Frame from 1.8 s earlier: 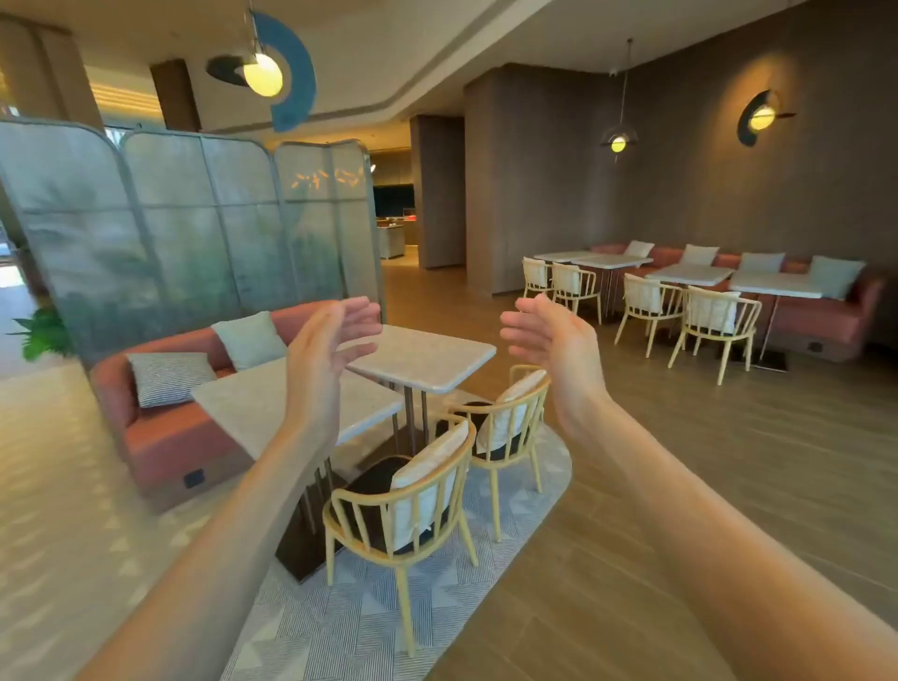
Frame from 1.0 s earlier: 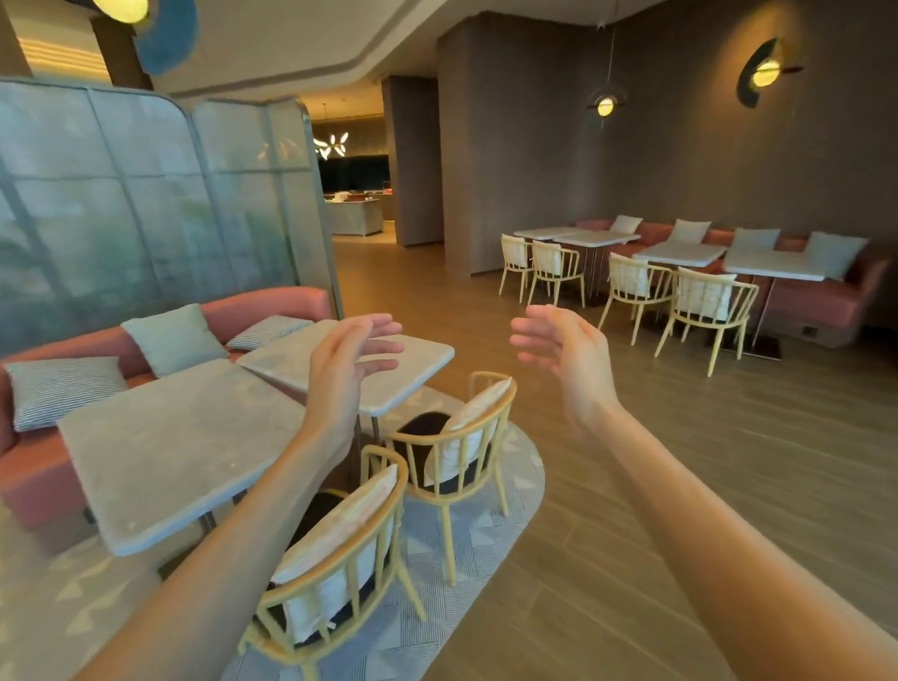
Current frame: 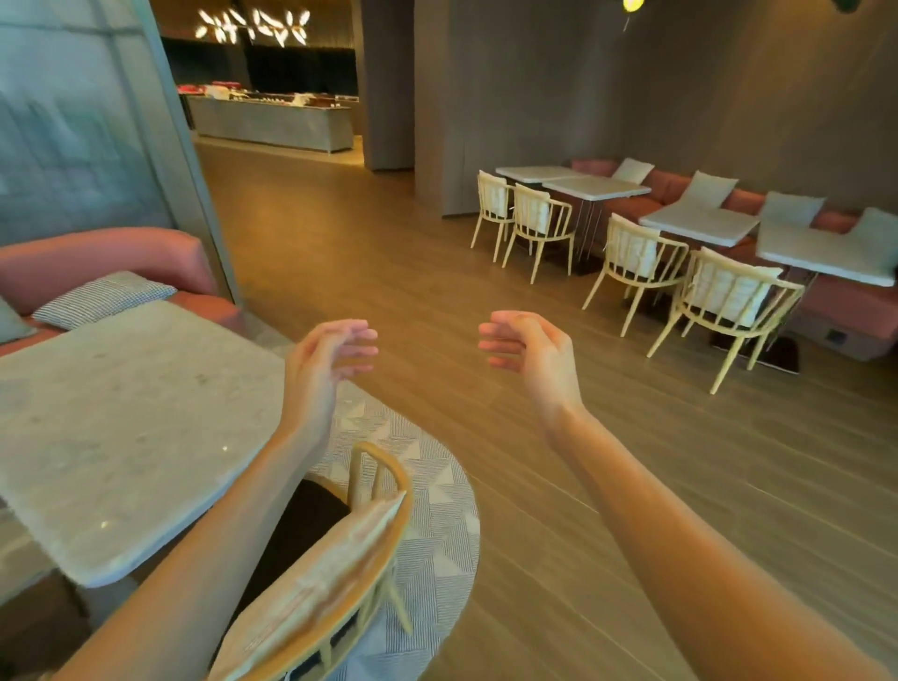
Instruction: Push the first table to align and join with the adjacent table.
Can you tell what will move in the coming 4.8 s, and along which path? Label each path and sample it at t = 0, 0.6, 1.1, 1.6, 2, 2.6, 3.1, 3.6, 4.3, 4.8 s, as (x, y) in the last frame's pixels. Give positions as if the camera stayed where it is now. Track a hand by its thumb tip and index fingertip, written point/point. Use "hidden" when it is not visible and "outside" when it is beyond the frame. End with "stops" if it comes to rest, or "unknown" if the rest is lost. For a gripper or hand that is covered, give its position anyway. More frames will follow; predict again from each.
grey marble-top table: (133, 414) (133, 414) (133, 414) (133, 414) (133, 414) (159, 413) (159, 413) (139, 421) (134, 424) (145, 406)
left hand: (346, 328)/(370, 324) (361, 238)/(372, 234) (332, 207)/(336, 206) (346, 267)/(341, 266) (318, 324)/(308, 333) (295, 384)/(289, 400) (293, 384)/(283, 405) (274, 403)/(261, 419) (263, 409)/(253, 425) (199, 249)/(189, 251)
right hand: (506, 317)/(489, 319) (422, 220)/(415, 223) (362, 188)/(359, 194) (326, 227)/(327, 236) (294, 294)/(298, 302) (290, 381)/(275, 388) (286, 383)/(273, 389) (268, 397)/(254, 404) (262, 401)/(247, 410) (190, 248)/(190, 256)

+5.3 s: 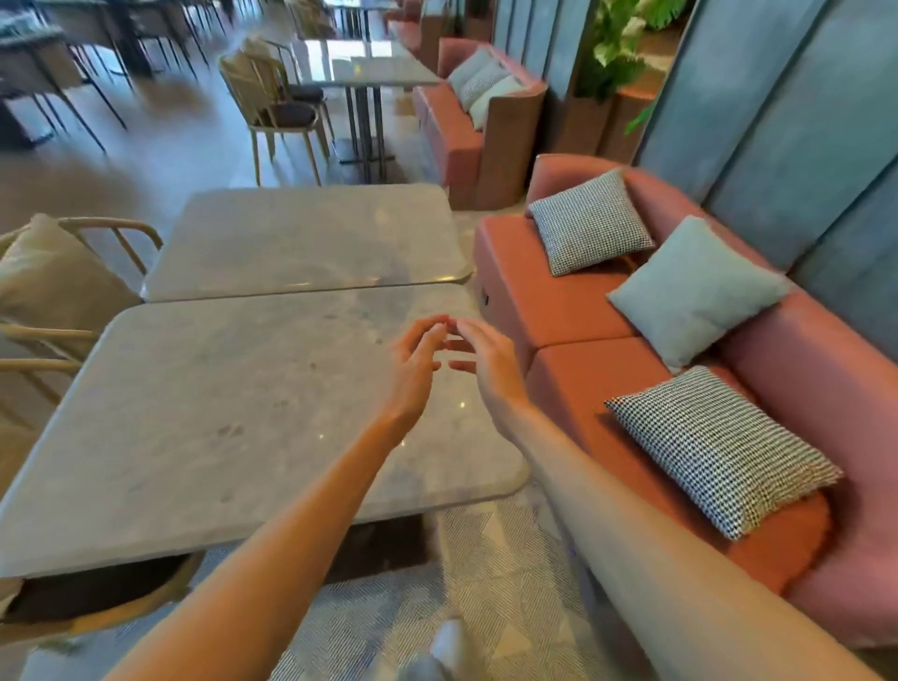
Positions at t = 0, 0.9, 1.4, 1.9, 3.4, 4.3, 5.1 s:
grey marble-top table: (267, 407) (314, 395) (322, 401) (324, 405) (315, 390) (315, 390) (287, 426)
left hand: (440, 328)/(457, 322) (471, 455)/(461, 438) (473, 448)/(458, 446) (465, 449)/(456, 440) (416, 354)/(417, 347) (491, 381)/(503, 373) (501, 389)/(493, 395)
right hand: (465, 324)/(444, 324) (483, 453)/(485, 439) (489, 446)/(489, 440) (489, 447)/(489, 443) (432, 317)/(427, 331) (486, 335)/(495, 340) (474, 326)/(472, 337)

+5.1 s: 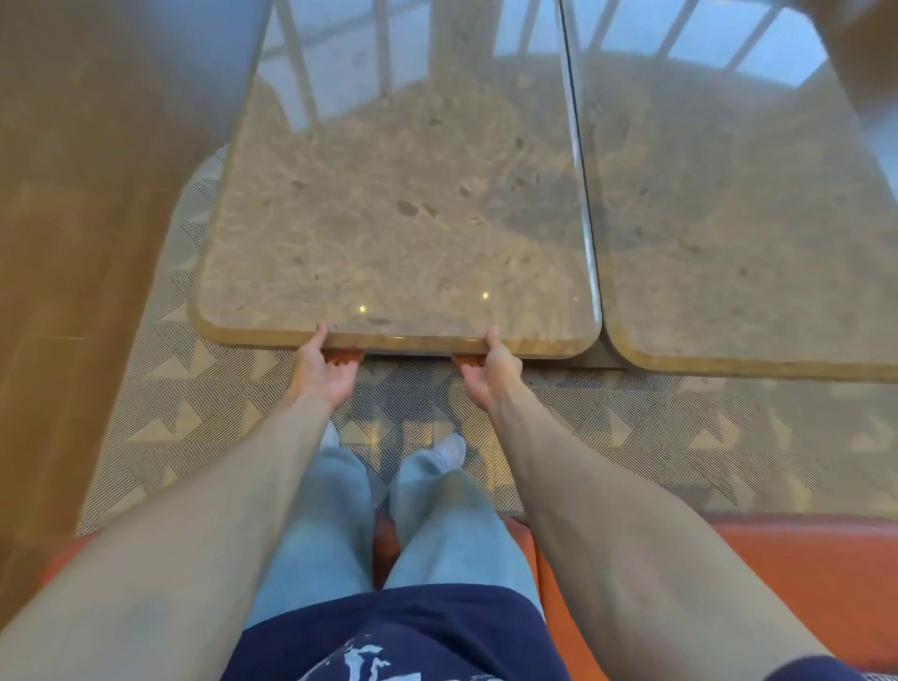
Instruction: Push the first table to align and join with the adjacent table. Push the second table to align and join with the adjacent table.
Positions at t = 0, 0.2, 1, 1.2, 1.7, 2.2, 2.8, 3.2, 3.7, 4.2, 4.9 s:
grey marble-top table: (407, 147) (405, 148) (433, 148) (433, 148) (433, 148) hidden hidden hidden hidden hidden hidden
left hand: (330, 322)/(345, 327) (330, 331)/(347, 337) (324, 167)/(334, 176) (141, 4)/(170, 9) outside outside outside outside outside outside outside
right hand: (484, 330)/(481, 342) (484, 339)/(481, 348) (379, 176)/(369, 189) (207, 6)/(191, 18) outside outside outside outside outside outside outside

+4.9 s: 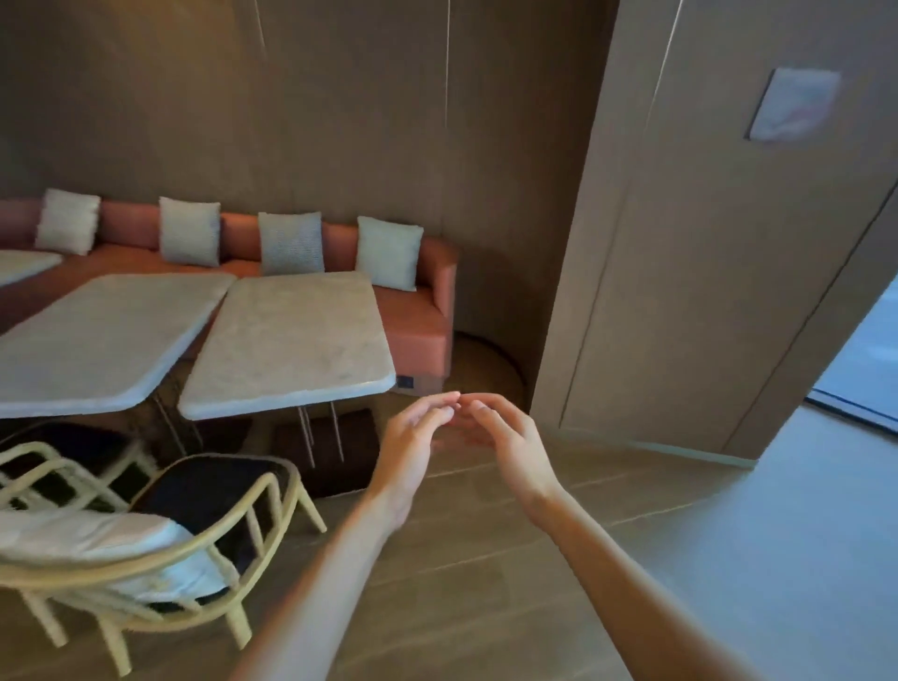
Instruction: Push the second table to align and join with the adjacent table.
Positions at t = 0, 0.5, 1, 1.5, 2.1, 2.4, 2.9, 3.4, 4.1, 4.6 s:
left hand: (449, 403)/(467, 393) (476, 282)/(483, 278) (432, 250)/(430, 249) (425, 277)/(418, 277) (378, 360)/(363, 368) (371, 363)/(359, 370) (373, 356)/(354, 372) (350, 363)/(333, 373) (337, 368)/(323, 373) (338, 368)/(324, 374)
right hand: (474, 399)/(456, 399) (488, 280)/(478, 285) (432, 247)/(427, 252) (421, 273)/(415, 282) (381, 352)/(371, 356) (372, 363)/(361, 362) (369, 363)/(360, 363) (349, 365)/(342, 364) (341, 365)/(334, 365) (341, 365)/(331, 365)

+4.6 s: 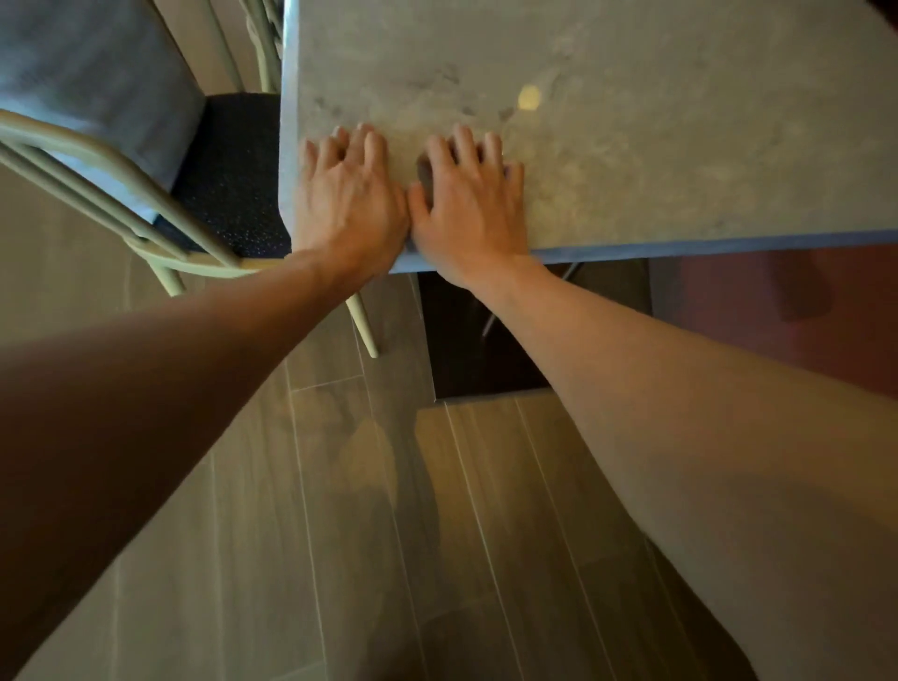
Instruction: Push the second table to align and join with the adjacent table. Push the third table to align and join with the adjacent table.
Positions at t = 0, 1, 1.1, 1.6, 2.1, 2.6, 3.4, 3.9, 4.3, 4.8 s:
grey marble-top table: (589, 77) (625, 95) (630, 104) (640, 124) (648, 134) (660, 122) (622, 89) stops
left hand: (391, 175)/(369, 150) outside outside/(897, 140) outside/(881, 157) outside/(886, 148) outside/(883, 152) unknown
right hand: (415, 182)/(425, 162) outside outside outside stops

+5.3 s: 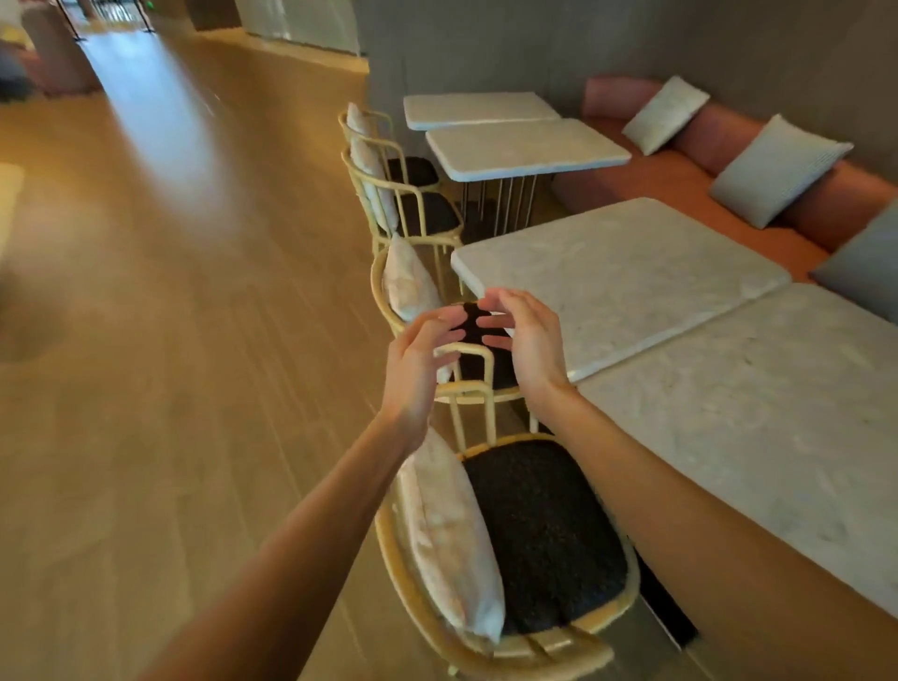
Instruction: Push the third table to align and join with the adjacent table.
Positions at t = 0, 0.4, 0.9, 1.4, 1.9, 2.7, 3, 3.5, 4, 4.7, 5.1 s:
grey marble-top table: (617, 278) (617, 278) (617, 278) (617, 278) (602, 280) (604, 275) (641, 322) (641, 322) (641, 322) hidden hidden
left hand: (451, 317)/(470, 313) (386, 242)/(404, 244) (440, 233)/(448, 242) (486, 273)/(477, 293) (498, 288)/(499, 303) (498, 288)/(499, 300) (489, 248)/(491, 255) (320, 89)/(331, 91) (263, 55)/(273, 58) (250, 18)/(256, 18) outside
right hand: (503, 291)/(483, 292) (461, 234)/(448, 234) (486, 250)/(480, 245) (511, 294)/(506, 311) (532, 324)/(524, 340) (529, 323)/(520, 331) (507, 270)/(501, 279) (365, 98)/(360, 96) (315, 67)/(309, 64) (296, 18)/(289, 17) outside

